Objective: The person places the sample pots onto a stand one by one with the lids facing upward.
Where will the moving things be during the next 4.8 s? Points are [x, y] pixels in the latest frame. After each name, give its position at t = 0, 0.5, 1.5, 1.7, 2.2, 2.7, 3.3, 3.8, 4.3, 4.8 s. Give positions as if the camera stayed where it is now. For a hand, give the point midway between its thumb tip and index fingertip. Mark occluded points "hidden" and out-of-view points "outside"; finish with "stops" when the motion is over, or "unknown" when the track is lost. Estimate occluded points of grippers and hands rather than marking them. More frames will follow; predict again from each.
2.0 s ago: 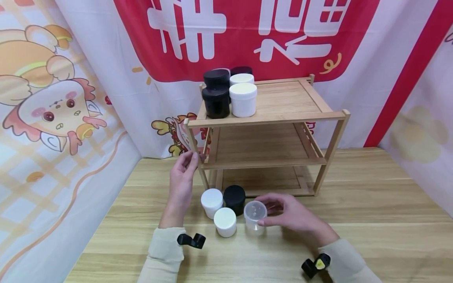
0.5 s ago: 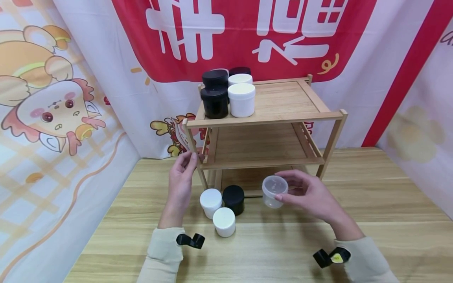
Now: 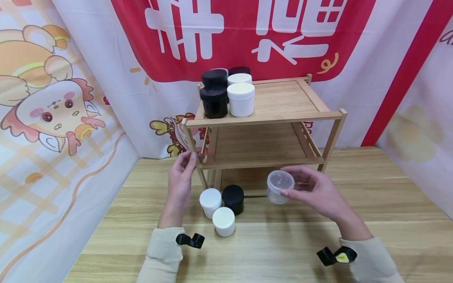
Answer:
clear plastic sample pot: [280, 186] [283, 181] [294, 161] [295, 156] [297, 143] [300, 126] [300, 104] [297, 80] [285, 63] [270, 69]
right hand: [278, 181] [282, 176] [293, 154] [295, 148] [296, 134] [301, 115] [300, 93] [298, 64] [286, 48] [269, 56]

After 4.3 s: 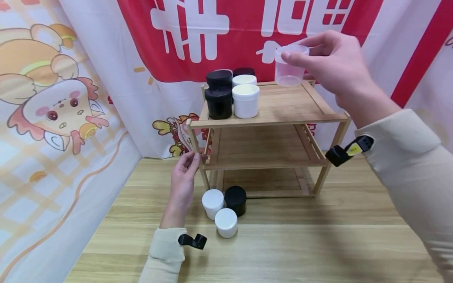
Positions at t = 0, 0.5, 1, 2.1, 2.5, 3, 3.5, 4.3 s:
clear plastic sample pot: [290, 65] [275, 71] [271, 79] [265, 83] stops
right hand: [292, 50] [274, 57] [269, 68] [264, 73] [264, 71] [264, 72] [265, 71] [287, 74]

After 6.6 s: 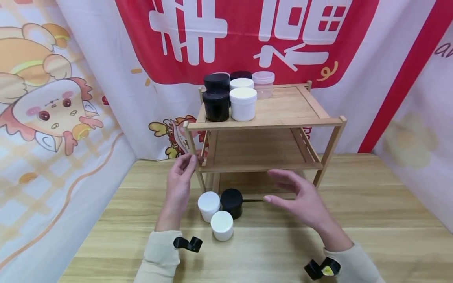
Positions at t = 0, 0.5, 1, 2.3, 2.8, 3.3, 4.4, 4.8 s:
right hand: [263, 185] [252, 197] [248, 205] [239, 216] [234, 226] [236, 209] [231, 202] [230, 201]

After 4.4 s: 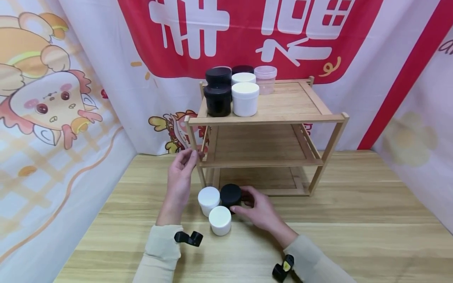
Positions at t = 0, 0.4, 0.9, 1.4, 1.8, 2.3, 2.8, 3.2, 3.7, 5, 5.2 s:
black sample pot: [231, 197] [231, 198] [231, 198] [230, 198] [231, 199] [237, 193] [250, 184] [259, 177] [275, 162] [293, 119] [293, 115]
right hand: [231, 197] [230, 196] [230, 197] [230, 197] [231, 198] [237, 192] [250, 182] [259, 175] [275, 156] [294, 111] [295, 107]

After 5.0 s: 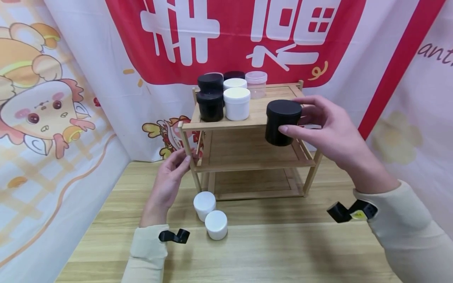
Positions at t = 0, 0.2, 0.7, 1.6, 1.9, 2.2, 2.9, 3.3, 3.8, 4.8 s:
black sample pot: [282, 122] [283, 118] [286, 106] [270, 96] [268, 95] [267, 93] [259, 93] [258, 93] [257, 92] hidden
right hand: [284, 114] [284, 110] [287, 99] [272, 87] [269, 86] [266, 87] [256, 87] stops

